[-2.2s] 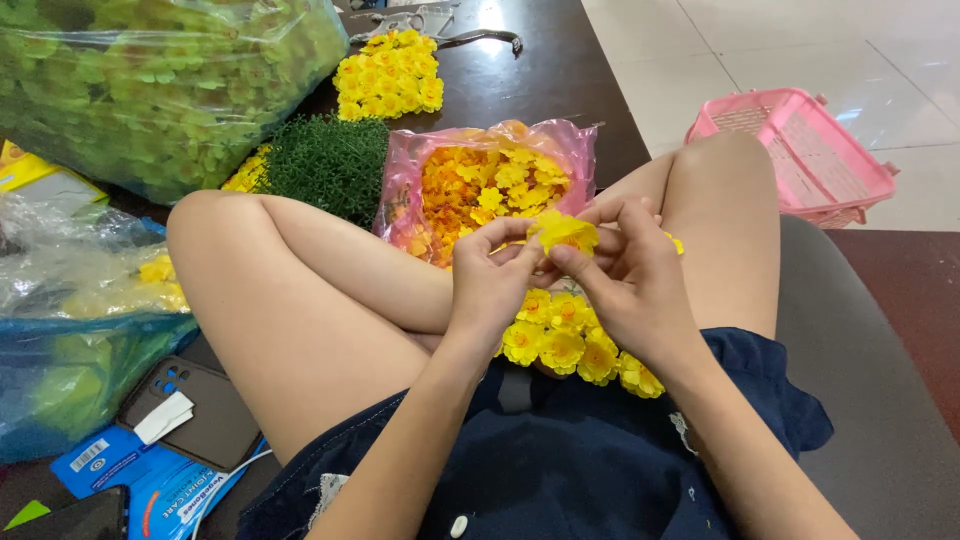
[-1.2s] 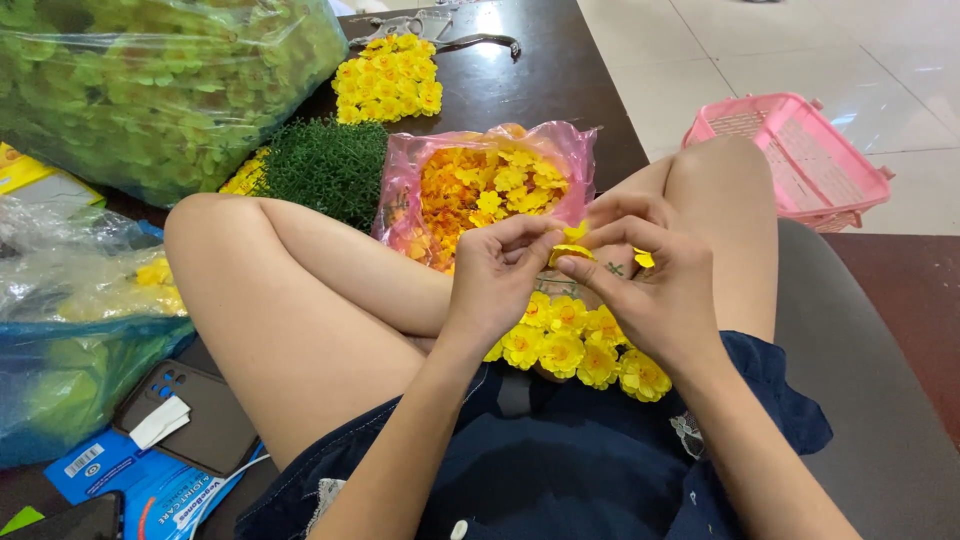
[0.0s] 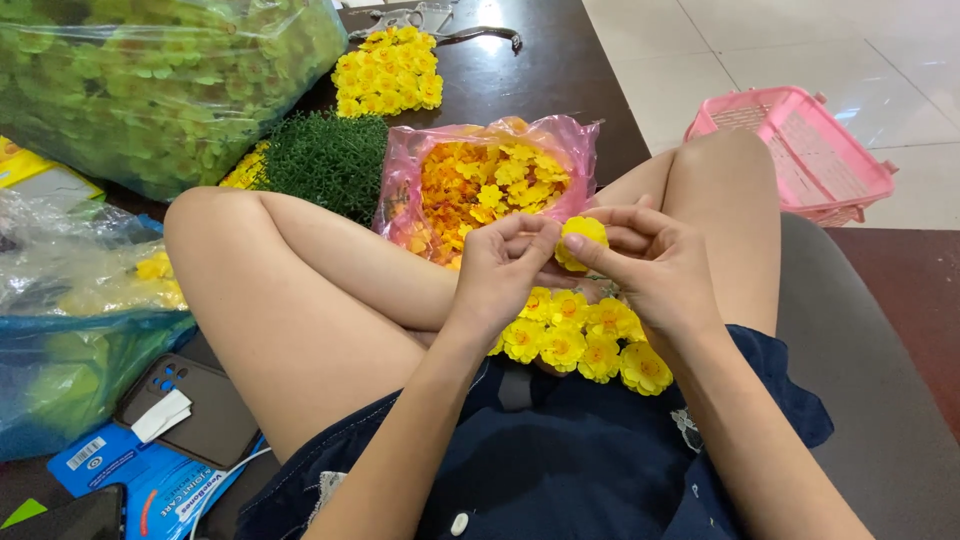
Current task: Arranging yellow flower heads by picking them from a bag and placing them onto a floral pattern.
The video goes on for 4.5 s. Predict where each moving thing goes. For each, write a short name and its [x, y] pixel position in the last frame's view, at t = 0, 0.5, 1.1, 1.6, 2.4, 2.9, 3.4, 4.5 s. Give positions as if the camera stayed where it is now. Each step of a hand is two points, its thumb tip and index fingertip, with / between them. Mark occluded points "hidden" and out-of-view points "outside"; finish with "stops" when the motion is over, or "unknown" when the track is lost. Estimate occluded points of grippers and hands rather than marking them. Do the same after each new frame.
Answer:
plastic grid mat with yellow flowers: [578, 328] [571, 322] [567, 325] [571, 312] [573, 314] [573, 315] [580, 322] [534, 338]
layered yellow flower head: [581, 241] [593, 242] [569, 252] [553, 260] [556, 257] [556, 253] [562, 249] [518, 275]
left hand: [560, 224]/[568, 225] [528, 257]/[489, 244] [548, 277]/[542, 268] [543, 248]/[547, 230] [549, 252]/[557, 236] [545, 252]/[557, 235] [553, 255]/[571, 237] [482, 252]/[470, 251]
right hand: [566, 240]/[586, 214] [589, 228]/[596, 212] [566, 248]/[578, 221] [552, 264]/[556, 255] [549, 264]/[555, 257] [561, 257]/[564, 256] [568, 248]/[574, 253] [475, 206]/[458, 193]

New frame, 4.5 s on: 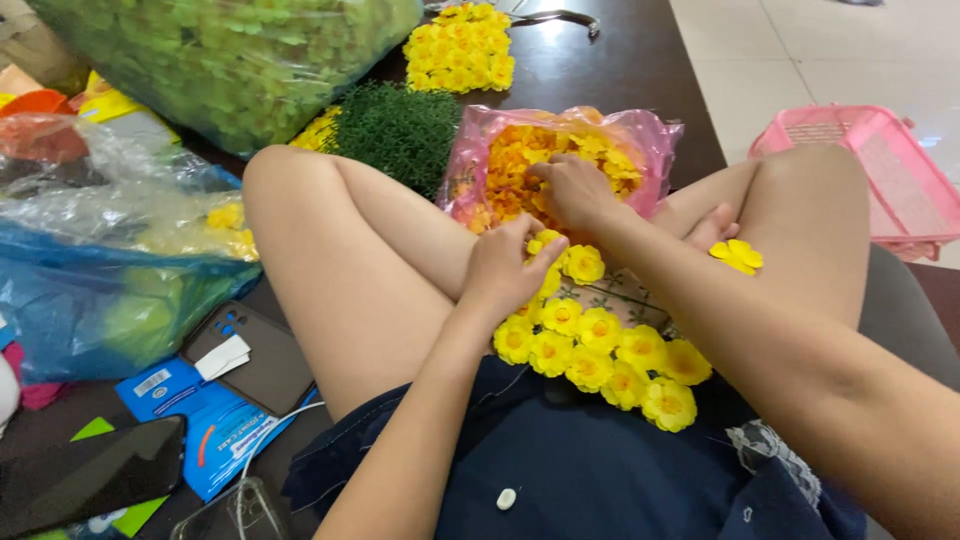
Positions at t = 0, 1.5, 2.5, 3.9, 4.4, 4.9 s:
left hand: [560, 240]/[544, 237] [559, 241]/[555, 245] [535, 193]/[530, 199] [535, 223]/[540, 207] [561, 212]/[554, 206] [558, 207]/[558, 202]
right hand: [547, 193]/[531, 177] [604, 217]/[599, 203] [620, 204]/[615, 196] [605, 213]/[604, 204] [600, 213]/[602, 207] [592, 219]/[597, 208]

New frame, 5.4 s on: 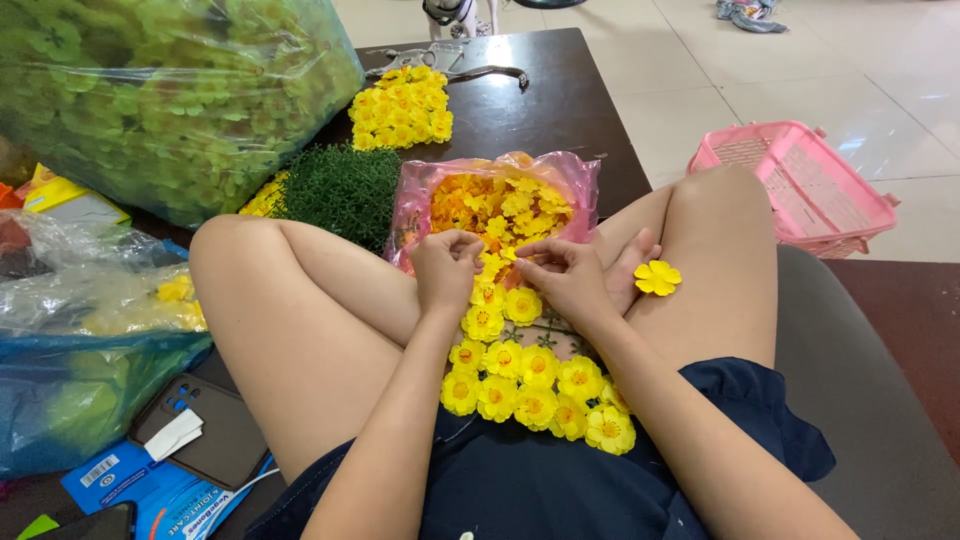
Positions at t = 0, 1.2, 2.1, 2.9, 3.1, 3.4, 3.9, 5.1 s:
flat yellow five-petal piece: [657, 278] [657, 278] [657, 278] [657, 278] [657, 278] [657, 278] [668, 282] [540, 240]
small yellow flower head: hidden hidden hidden [527, 253] hidden hidden hidden [561, 237]
left hand: [480, 244]/[479, 238] [510, 249]/[518, 249] [537, 237]/[542, 237] [512, 245]/[514, 237] [514, 256]/[511, 247] [538, 219]/[545, 222] [674, 291]/[666, 265] [537, 238]/[535, 228]
right hand: [515, 261]/[518, 248] [507, 258]/[518, 249] [543, 241]/[542, 241] [527, 241]/[529, 238] [519, 263]/[529, 243] [536, 267]/[539, 241] [526, 256]/[528, 246] [543, 241]/[557, 231]

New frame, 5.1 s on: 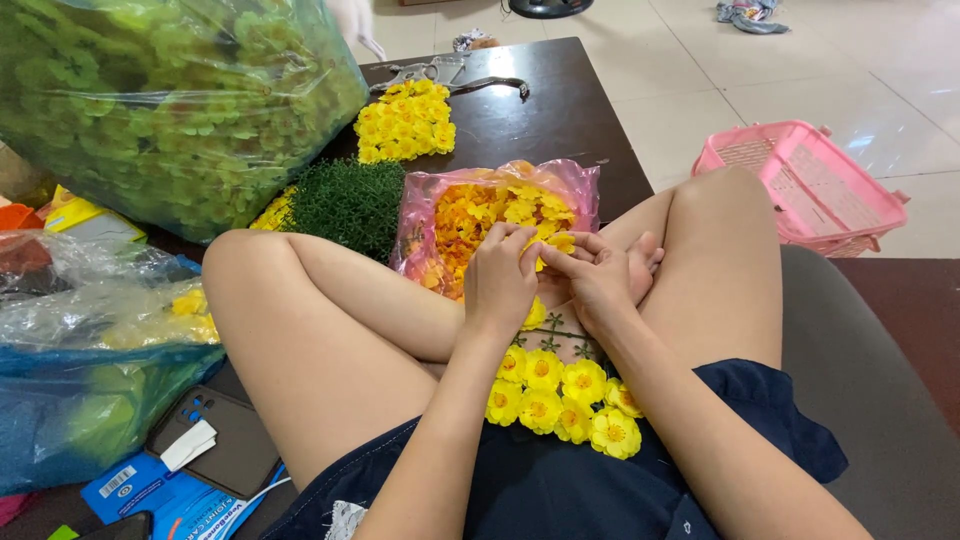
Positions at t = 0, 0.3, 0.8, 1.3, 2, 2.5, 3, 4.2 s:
flat yellow five-petal piece: [540, 246] [540, 250] [528, 262] [537, 265] [534, 253] [533, 238] [512, 262] [498, 265]
small yellow flower head: [561, 243] [561, 243] [558, 248] [553, 252] [559, 246] [563, 246] [543, 251] hidden
left hand: [536, 244]/[535, 234] [538, 248]/[534, 242] [531, 257]/[517, 258] [529, 271]/[525, 273] [525, 250]/[521, 260] [516, 239]/[515, 252] [456, 243]/[448, 234] [493, 262]/[497, 251]
right hand: [544, 247]/[558, 237] [546, 246]/[562, 238] [537, 252]/[552, 240] [537, 258]/[553, 242] [537, 252]/[554, 240] [543, 249]/[561, 235] [527, 260]/[545, 241] [495, 271]/[502, 259]

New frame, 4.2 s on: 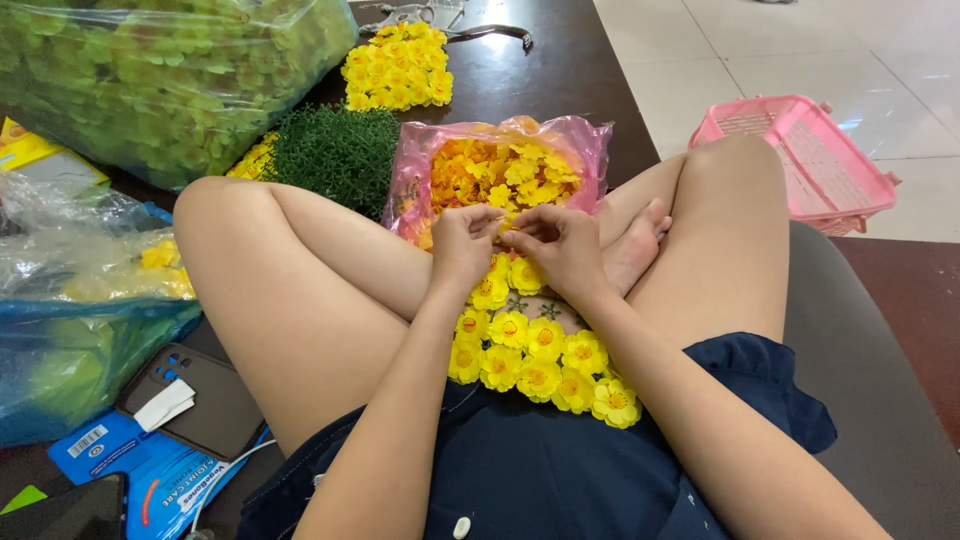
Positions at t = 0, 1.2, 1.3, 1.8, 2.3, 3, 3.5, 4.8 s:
left hand: [497, 223]/[502, 212] [473, 214]/[471, 208] [480, 238]/[483, 223] [500, 258]/[494, 230] [500, 245]/[490, 213] [512, 227]/[509, 210] [518, 246]/[513, 218] [503, 237]/[507, 244]
right hand: [502, 233]/[510, 220] [531, 214]/[527, 207] [528, 216]/[530, 203] [521, 227]/[524, 212] [537, 223]/[530, 204] [512, 227]/[527, 207] [511, 234]/[531, 209] [510, 238]/[532, 206]

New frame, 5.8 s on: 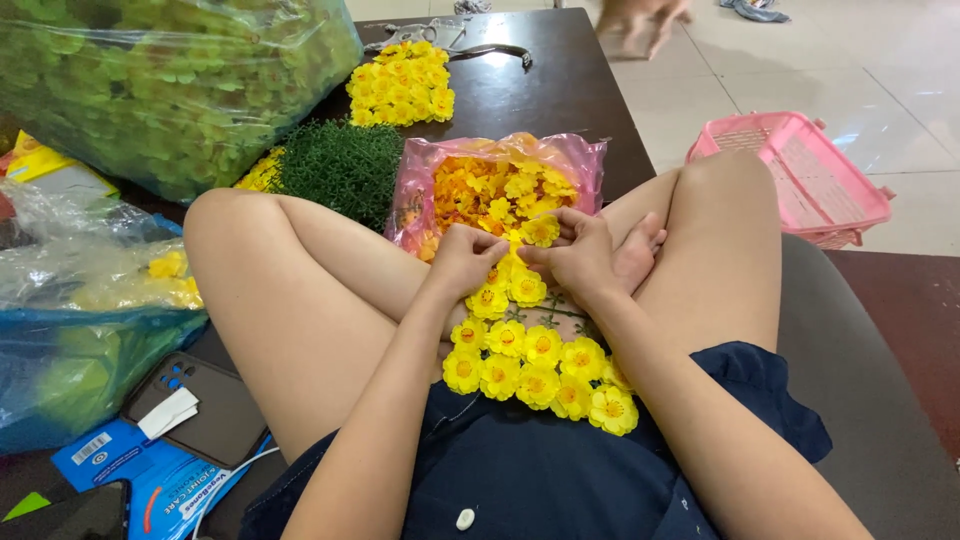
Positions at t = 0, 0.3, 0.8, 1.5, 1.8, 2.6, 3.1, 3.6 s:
left hand: [505, 245]/[508, 245] [510, 248]/[512, 243] [509, 257]/[512, 246] [509, 241]/[512, 246] [513, 241]/[513, 245] [532, 255]/[524, 254] [521, 256]/[514, 249] [508, 247]/[499, 245]
right hand: [519, 255]/[534, 220] [521, 256]/[535, 221] [520, 252]/[536, 218] [524, 247]/[540, 213] [524, 245]/[540, 213] [522, 244]/[541, 209] [522, 243]/[540, 208] [519, 223]/[547, 185]

